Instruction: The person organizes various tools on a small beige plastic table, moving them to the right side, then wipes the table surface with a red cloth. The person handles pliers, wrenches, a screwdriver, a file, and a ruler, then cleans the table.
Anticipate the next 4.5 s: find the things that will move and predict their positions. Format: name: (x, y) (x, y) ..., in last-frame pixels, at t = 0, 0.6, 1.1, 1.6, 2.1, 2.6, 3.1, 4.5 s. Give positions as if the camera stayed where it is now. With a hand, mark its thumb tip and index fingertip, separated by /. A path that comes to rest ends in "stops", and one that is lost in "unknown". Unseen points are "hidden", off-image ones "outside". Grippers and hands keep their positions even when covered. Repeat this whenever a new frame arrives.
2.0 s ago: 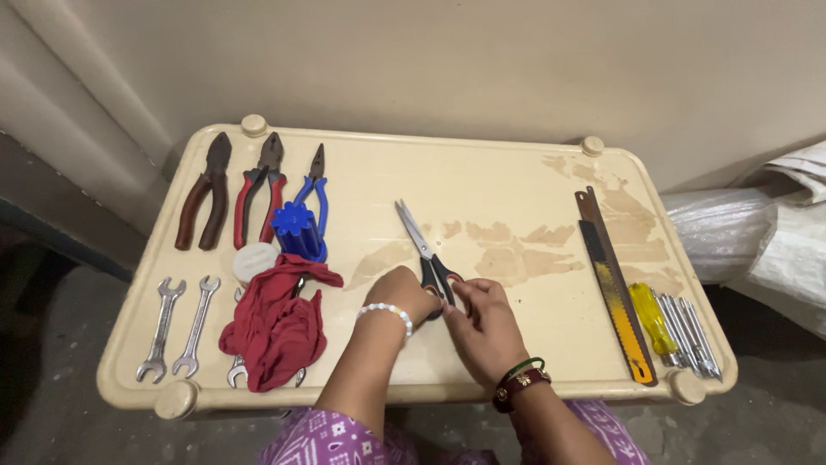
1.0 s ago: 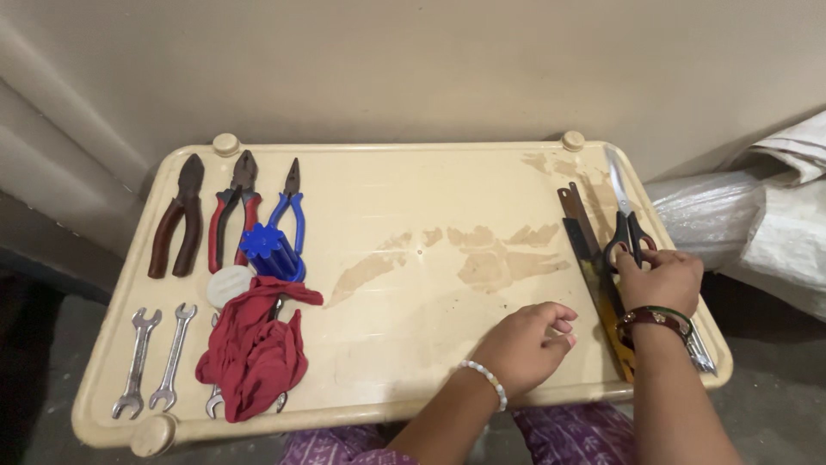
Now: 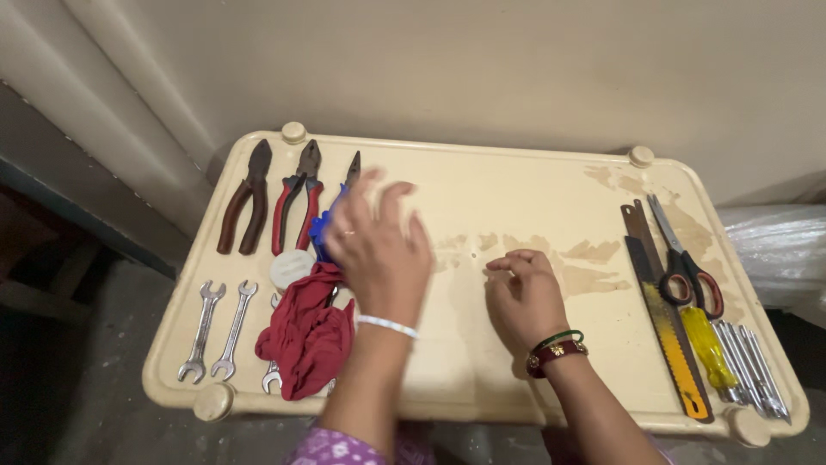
blue plastic container with flower-shaped top: (323, 232) (397, 218) (599, 305) (693, 370) (669, 368) stops
small white-lidded jar: (292, 269) (292, 269) (292, 269) (292, 269) (292, 269) (292, 269) (327, 240) (612, 333)
left hand: (416, 223)/(407, 196) (420, 229)/(414, 201) (614, 326)/(596, 278) (679, 409)/(690, 340) (550, 308)/(557, 294) (351, 255)/(352, 231) (342, 255)/(327, 225) (486, 285)/(493, 250)
right hand: (497, 282)/(492, 271) (476, 293)/(478, 260) (589, 335)/(585, 279) (690, 393)/(664, 323) (547, 295)/(541, 263) (456, 306)/(450, 287) (456, 314)/(453, 287) (535, 310)/(521, 273)

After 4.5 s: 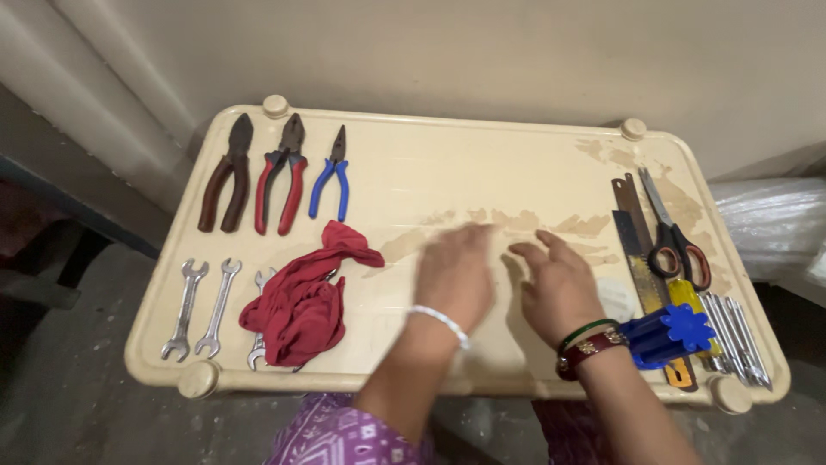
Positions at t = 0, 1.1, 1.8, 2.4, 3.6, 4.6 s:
red cloth: (303, 300) (413, 307) (433, 295) (440, 291) (423, 310) (427, 292)
blue needle-nose pliers: (334, 168) (334, 168) (334, 168) (334, 168) (334, 168) (540, 201)
left hand: (481, 258)/(488, 222) (394, 308)/(385, 264) (374, 287)/(373, 284) (396, 291)/(397, 289) (354, 213)/(337, 220) (548, 249)/(551, 266)
right hand: (531, 283)/(517, 246) (453, 298)/(447, 292) (476, 286)/(461, 269) (470, 295)/(458, 280) (438, 300)/(430, 277) (564, 216)/(525, 224)

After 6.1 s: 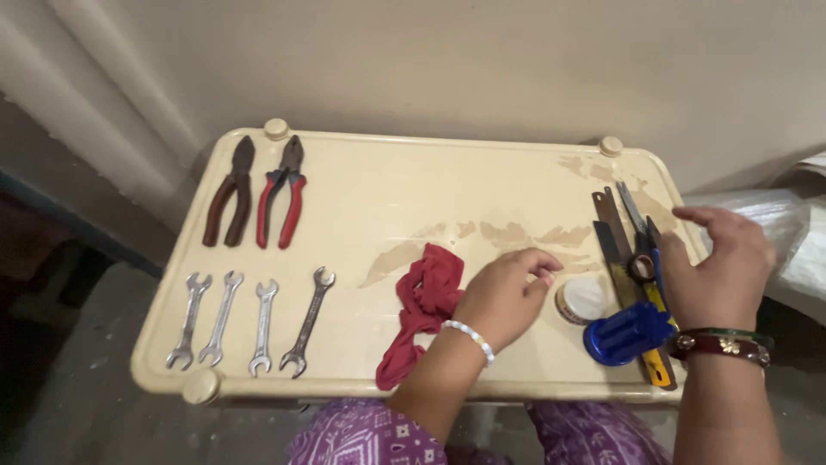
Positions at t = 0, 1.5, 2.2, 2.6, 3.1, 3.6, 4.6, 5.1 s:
dark open-end wrench: (308, 322) (371, 292) (626, 261) (641, 294) (639, 327) (650, 355) stops
silver open-end wrench: (263, 328) (263, 328) (263, 328) (263, 328) (263, 328) (263, 328) (263, 328) (285, 296)
left hand: (548, 280)/(554, 268) (361, 300)/(341, 277) (622, 306)/(607, 254) (613, 335)/(629, 307) (600, 335)/(615, 309) (514, 304)/(514, 285) (275, 307)/(234, 287) (290, 307)/(254, 284)
right hand: (667, 234)/(678, 217) (460, 341)/(446, 324) (621, 294)/(630, 258) (667, 322)/(657, 310) (656, 326)/(653, 319) (585, 285)/(570, 275) (421, 318)/(406, 313) (418, 324)/(403, 319)

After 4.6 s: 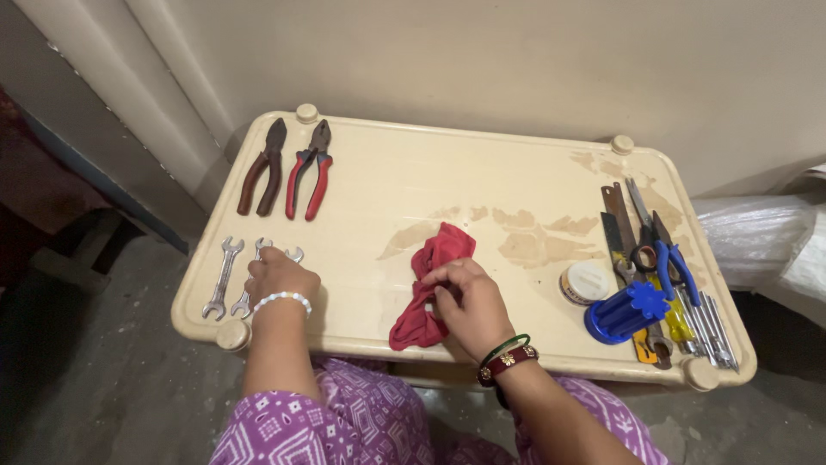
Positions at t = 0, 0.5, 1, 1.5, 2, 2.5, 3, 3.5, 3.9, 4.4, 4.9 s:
silver open-end wrench: (294, 258) (317, 263) (436, 263) (558, 219) (659, 287) hidden hidden hidden hidden (644, 324) (644, 324)
slim silver open-end wrench: (249, 284) (249, 284) (249, 284) (249, 284) (249, 284) (249, 284) (249, 284) (262, 265) (308, 264) (500, 271) (643, 264)
left hand: (302, 277)/(264, 256) (314, 279)/(282, 255) (440, 260)/(428, 236) (548, 243)/(535, 219) (571, 279)/(571, 254) (543, 274)/(544, 252) (359, 239)/(356, 226) (272, 283)/(251, 271) (306, 285)/(299, 287) (476, 284)/(476, 282) (603, 353)/(605, 327)
right hand: (441, 290)/(428, 284) (438, 295)/(424, 290) (452, 276)/(456, 255) (555, 253)/(566, 222) (669, 301)/(674, 288) (700, 299)/(689, 278) (480, 286)/(460, 281) (434, 304)/(418, 301) (438, 309)/(423, 306) (484, 302)/(488, 272) (642, 323)/(667, 293)

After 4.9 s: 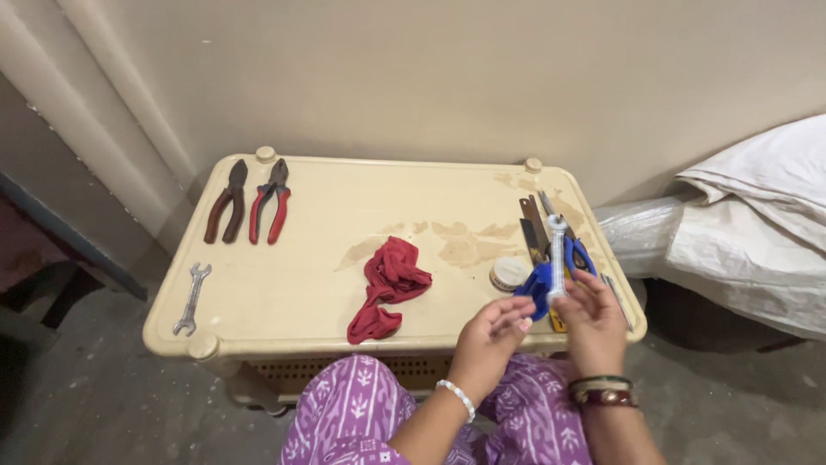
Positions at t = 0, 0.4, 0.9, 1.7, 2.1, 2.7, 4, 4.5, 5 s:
slim silver open-end wrench: (556, 256) (570, 278) (549, 268) (549, 268) (549, 268) (549, 268) hidden hidden hidden
silver open-end wrench: (192, 298) (192, 298) (192, 298) (192, 298) (208, 296) (304, 259) (558, 287) (538, 281) (538, 281)
left hand: (526, 325)/(528, 305) (501, 312)/(507, 302) (454, 298)/(460, 291) (242, 307)/(235, 288) (227, 315)/(201, 308) (291, 271)/(294, 286) (495, 310)/(499, 295) (440, 272)/(439, 264) (340, 239)/(326, 221)
right hand: (560, 302)/(576, 276) (586, 299)/(580, 285) (575, 267)/(565, 261) (318, 328)/(304, 319) (307, 336)/(295, 334) (357, 309)/(352, 300) (579, 298)/(576, 292) (496, 254)/(484, 251) (394, 276)/(382, 275)

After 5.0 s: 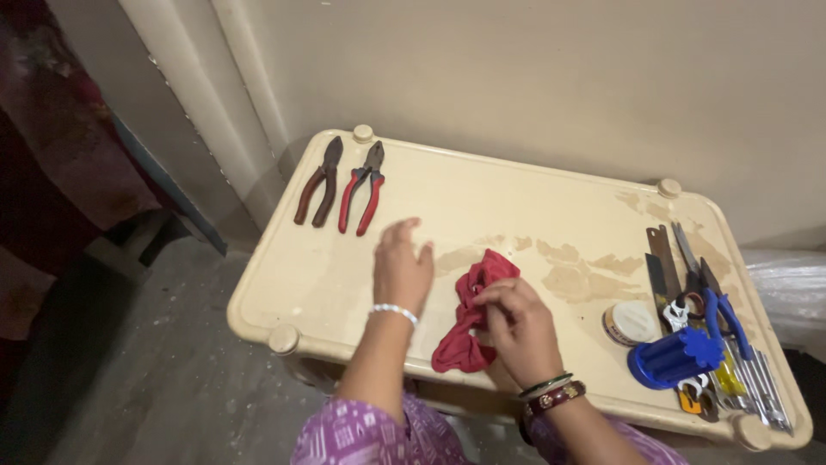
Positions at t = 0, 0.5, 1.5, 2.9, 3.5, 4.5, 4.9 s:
red and black pliers: (365, 181) (356, 183) (421, 228) (727, 306) stops
left hand: (429, 245)/(416, 222) (362, 225)/(363, 216) (419, 248)/(407, 268) (651, 337)/(651, 321) (630, 334)/(632, 320) (396, 229)/(389, 211) (331, 214)/(320, 192)
right hand: (491, 304)/(477, 300) (479, 323)/(465, 318) (517, 292)/(515, 276) (725, 330)/(738, 308) (726, 320)/(737, 306) (470, 296)/(464, 274) (461, 303)/(455, 286)

